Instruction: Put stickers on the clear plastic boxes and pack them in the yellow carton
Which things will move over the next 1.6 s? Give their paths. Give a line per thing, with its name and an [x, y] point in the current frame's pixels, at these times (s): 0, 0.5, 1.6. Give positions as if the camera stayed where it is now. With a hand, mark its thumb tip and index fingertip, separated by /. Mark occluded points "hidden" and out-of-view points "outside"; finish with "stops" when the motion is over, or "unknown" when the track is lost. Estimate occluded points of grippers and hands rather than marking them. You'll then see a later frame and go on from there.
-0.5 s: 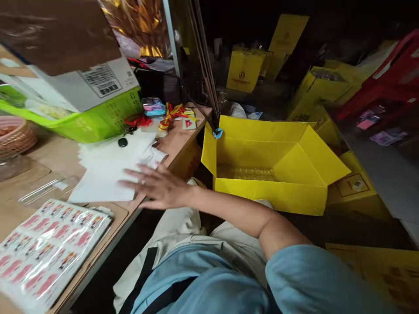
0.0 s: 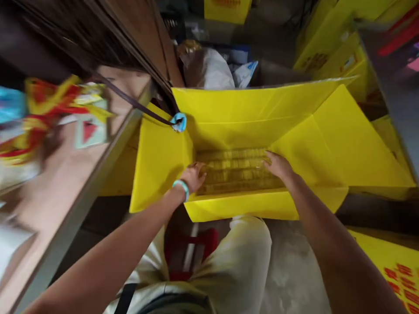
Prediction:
long stack of clear plastic boxes: [234, 173] [226, 182] [227, 181]
left hand: [203, 174]/[202, 166] [213, 188]/[212, 184] [209, 192]/[210, 184]
right hand: [263, 161]/[264, 152] [249, 189]/[237, 176] [247, 185]/[240, 174]

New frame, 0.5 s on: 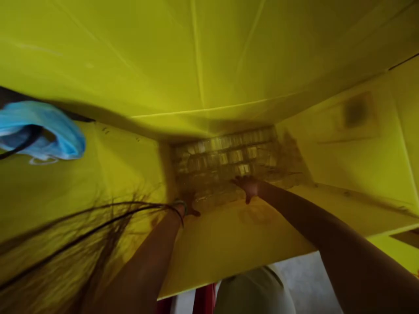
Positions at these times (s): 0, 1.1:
right hand: [247, 200]/[230, 179] [244, 191]/[234, 175]

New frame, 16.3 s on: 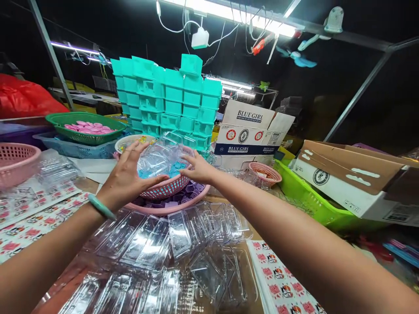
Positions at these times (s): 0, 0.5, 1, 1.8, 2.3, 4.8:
right hand: [179, 172]/[180, 159] [272, 260]/[261, 239] unknown

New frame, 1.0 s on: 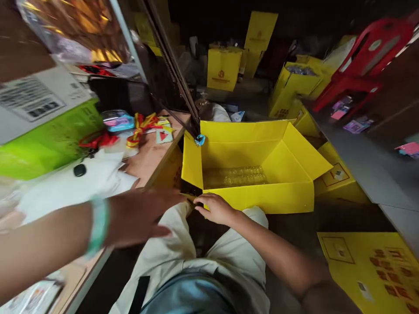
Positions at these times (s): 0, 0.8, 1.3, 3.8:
long stack of clear plastic boxes: [244, 181] [243, 177] [245, 183] [238, 190]

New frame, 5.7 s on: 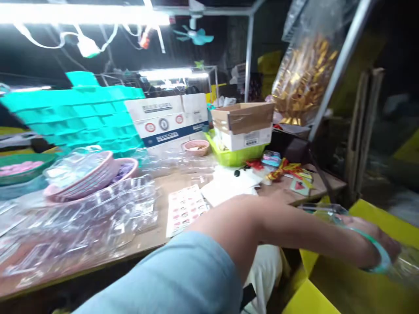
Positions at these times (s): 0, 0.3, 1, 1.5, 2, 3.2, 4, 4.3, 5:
long stack of clear plastic boxes: hidden [273, 185] [168, 165] [173, 167] stops
partly used sticker sheet: [187, 209] [187, 209] [187, 209] [187, 209] [189, 206] [206, 185] [189, 200] [186, 206] [182, 200]

